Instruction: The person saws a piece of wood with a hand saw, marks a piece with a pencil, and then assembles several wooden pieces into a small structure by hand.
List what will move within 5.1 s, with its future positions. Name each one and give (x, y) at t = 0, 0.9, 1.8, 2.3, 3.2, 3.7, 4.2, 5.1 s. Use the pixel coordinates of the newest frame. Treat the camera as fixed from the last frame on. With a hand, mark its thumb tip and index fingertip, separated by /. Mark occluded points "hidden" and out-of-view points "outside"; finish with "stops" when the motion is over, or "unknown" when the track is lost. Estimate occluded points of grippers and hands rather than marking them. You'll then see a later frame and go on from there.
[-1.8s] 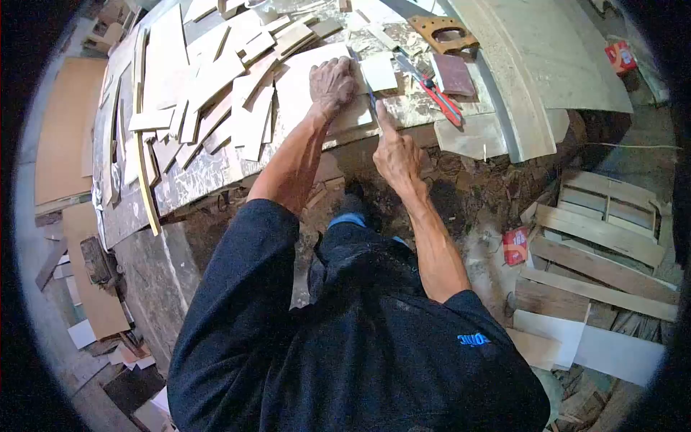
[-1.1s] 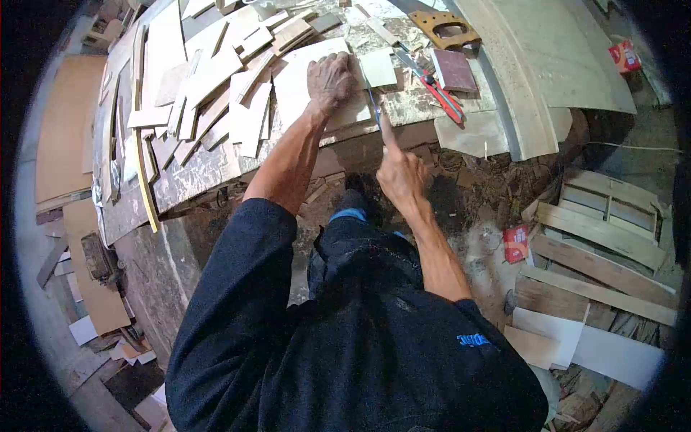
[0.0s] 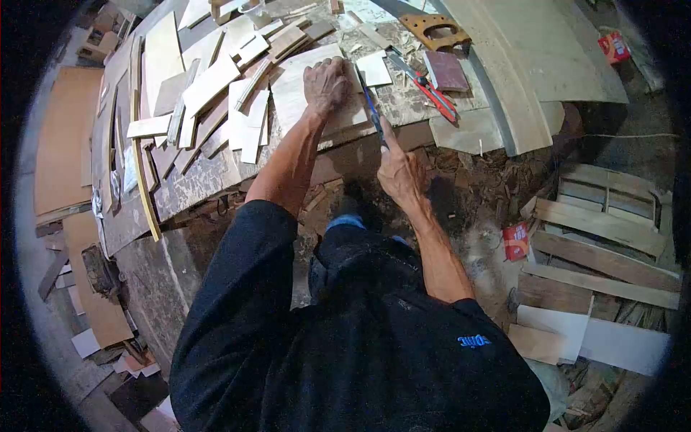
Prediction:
small blue hand saw: (376, 117) (388, 92) (358, 40) (360, 28) outside stops
small grooved plywood rectangle: (345, 75) (353, 121) (298, 83) (298, 77) (312, 64) (317, 62) (307, 55) (305, 69)
small plywood square: (374, 69) (374, 69) (374, 69) (372, 65) (360, 32) (348, 32) (334, 37) (340, 61)
left hand: (344, 75)/(339, 69) (351, 116)/(345, 106) (289, 97)/(293, 78) (289, 79)/(294, 72) (301, 68)/(309, 60) (302, 65)/(311, 56) (299, 62)/(305, 49) (300, 57)/(312, 59)
right hand: (385, 153)/(388, 118) (376, 112)/(378, 124) (362, 84)/(379, 69) (367, 74)/(384, 59) (339, 43)/(362, 21) (349, 37)/(347, 37) (334, 40)/(335, 37) (346, 73)/(319, 37)

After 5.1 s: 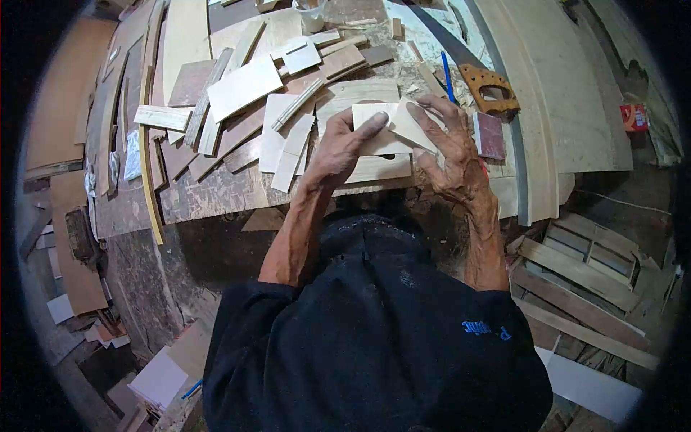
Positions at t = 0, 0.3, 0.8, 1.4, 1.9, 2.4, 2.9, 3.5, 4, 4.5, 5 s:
small grooved plywood rectangle: (380, 129) (380, 132) (381, 138) (378, 131) (385, 122) (393, 120) (393, 123) (403, 134) (410, 127) (420, 121) (415, 112)
small plywood square: (415, 126) (410, 131) (407, 140) (407, 123) (417, 117) (418, 119) (419, 122) (423, 136) (429, 136) (437, 132) (429, 127)
left hand: (382, 117)/(387, 115) (391, 132)/(390, 120) (391, 136)/(391, 122) (368, 113)/(384, 119) (386, 118)/(396, 117) (391, 120)/(397, 114) (393, 123)/(397, 117) (398, 129)/(399, 120) (434, 159)/(422, 108) (430, 151)/(423, 129) (403, 131)/(413, 128)
right hand: (423, 150)/(412, 106) (419, 154)/(416, 109) (418, 164)/(416, 114) (417, 152)/(435, 108) (406, 141)/(445, 120) (406, 145)/(445, 126) (405, 147)/(440, 130) (424, 123)/(416, 123) (437, 123)/(421, 117) (448, 123)/(435, 113) (449, 130)/(449, 111)

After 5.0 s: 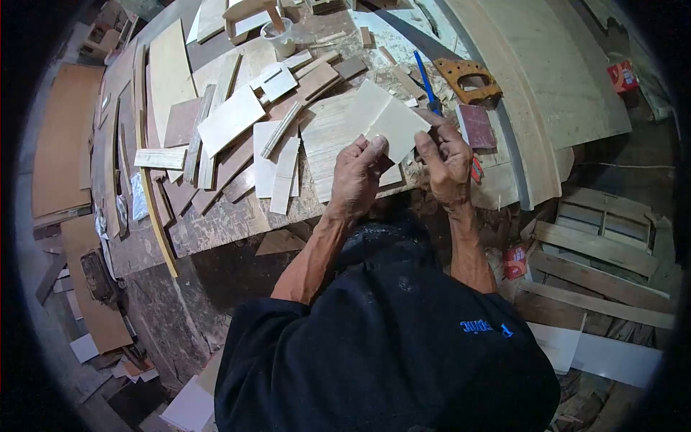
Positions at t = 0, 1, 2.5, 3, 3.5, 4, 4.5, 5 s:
small grooved plywood rectangle: (385, 119) (382, 116) (374, 129) (386, 140) (384, 142) stops
small plywood square: (401, 131) (398, 127) (375, 146) (377, 151) stops
dark green pencil: hidden hidden hidden hidden hidden (410, 78) (436, 89) (410, 130)
left hand: (377, 140)/(389, 135) (381, 136)/(384, 144) (365, 140)/(370, 142) (372, 143)/(367, 148) stops
right hand: (419, 130)/(418, 111) (426, 124)/(414, 115) (386, 143)/(389, 141) (435, 138)/(445, 120) (435, 89)/(430, 79) (429, 87)/(424, 75) (423, 85)/(426, 84) (404, 131)/(400, 131)

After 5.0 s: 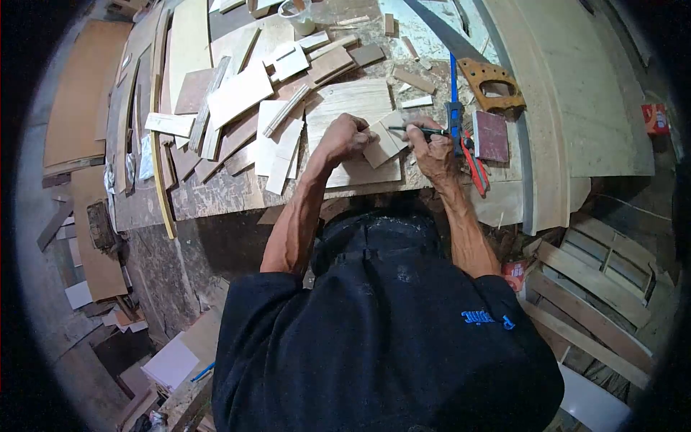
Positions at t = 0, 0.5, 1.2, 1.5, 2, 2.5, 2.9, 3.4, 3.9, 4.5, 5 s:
small grooved plywood rectangle: (385, 139) (387, 138) (388, 138) (388, 137) (389, 139) (388, 138) (389, 138) (391, 136) (386, 132) (369, 117) (366, 114)
small plywood square: (377, 148) (379, 147) (379, 148) (380, 146) (382, 147) (382, 147) (382, 147) (385, 144) (381, 143) (369, 130) (368, 128)
dark green pencil: (416, 130) (428, 127) (420, 118) (418, 118) (398, 95) (434, 114) (441, 136) (431, 141) (426, 149) (415, 150) (404, 146)
left hand: (376, 137)/(366, 138) (375, 136)/(364, 136) (377, 139)/(363, 141) (375, 139)/(366, 134) (373, 139)/(367, 136) (372, 140)/(367, 136) (376, 139)/(369, 133) (380, 138)/(372, 131) (372, 134)/(368, 134) (357, 124)/(358, 123) (356, 124)/(355, 123)
right hand: (410, 130)/(405, 130) (425, 123)/(427, 128) (415, 114)/(418, 122) (411, 114)/(418, 121) (391, 94)/(398, 106) (417, 99)/(415, 101) (423, 119)/(422, 118) (420, 132)/(418, 130) (414, 146)/(413, 140) (402, 147)/(405, 132) (393, 151)/(394, 134)

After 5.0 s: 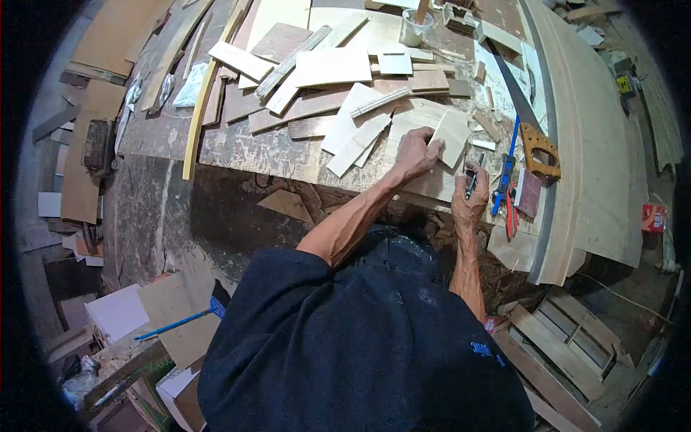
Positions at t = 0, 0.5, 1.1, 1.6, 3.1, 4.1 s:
small plywood square: (445, 149) (439, 152) (432, 150) (441, 164) stops
dark green pencil: (474, 176) (474, 177) (483, 171) (496, 154) hidden hidden
left hand: (441, 141)/(435, 141) (437, 140)/(429, 130) (433, 152)/(420, 112) (431, 182)/(434, 137) (389, 109)/(373, 80) (326, 84)/(316, 44)
right hand: (464, 176)/(469, 163) (463, 175)/(468, 164) (463, 172)/(477, 160) (476, 169)/(485, 156) (461, 151)/(469, 139) (458, 154)/(467, 141)

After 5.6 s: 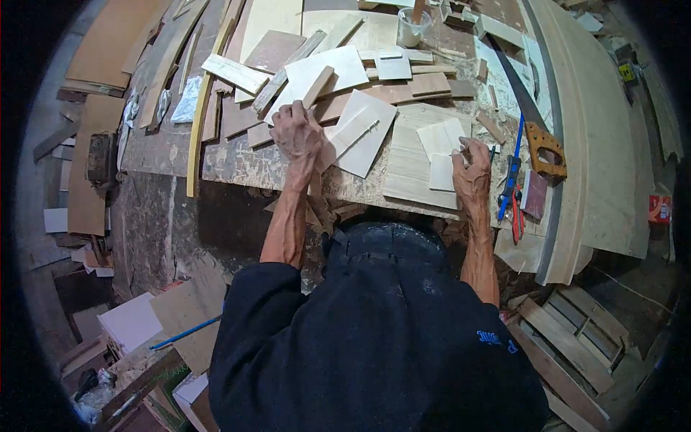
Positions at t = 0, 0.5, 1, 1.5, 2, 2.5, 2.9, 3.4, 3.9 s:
pale plywood panel: (361, 133) (361, 133) (367, 125) (372, 141) (383, 147) (393, 149) (397, 149) (412, 157) (417, 163)
flat pale plywood strip: (348, 135) (342, 121) (310, 134) stops
small wooden assembly with rounded top: (392, 65) (392, 65) (392, 65) (393, 64) (388, 60) (389, 61) (391, 67) (407, 115) (408, 116)
left hand: (310, 113)/(300, 106) (341, 141)/(321, 111) (368, 144)/(336, 109) (362, 134)/(364, 133) (368, 146)/(362, 133) (383, 147)/(368, 122) (381, 149)/(369, 123) (383, 155)/(370, 125) (392, 130)/(399, 111)
right hand: (459, 152)/(463, 140) (454, 153)/(459, 139) (448, 158)/(455, 141) (402, 76)/(416, 54) (397, 75)/(406, 49) (398, 77)/(411, 59) (403, 79)/(405, 68) (435, 123)/(421, 107) (425, 135)/(433, 103)

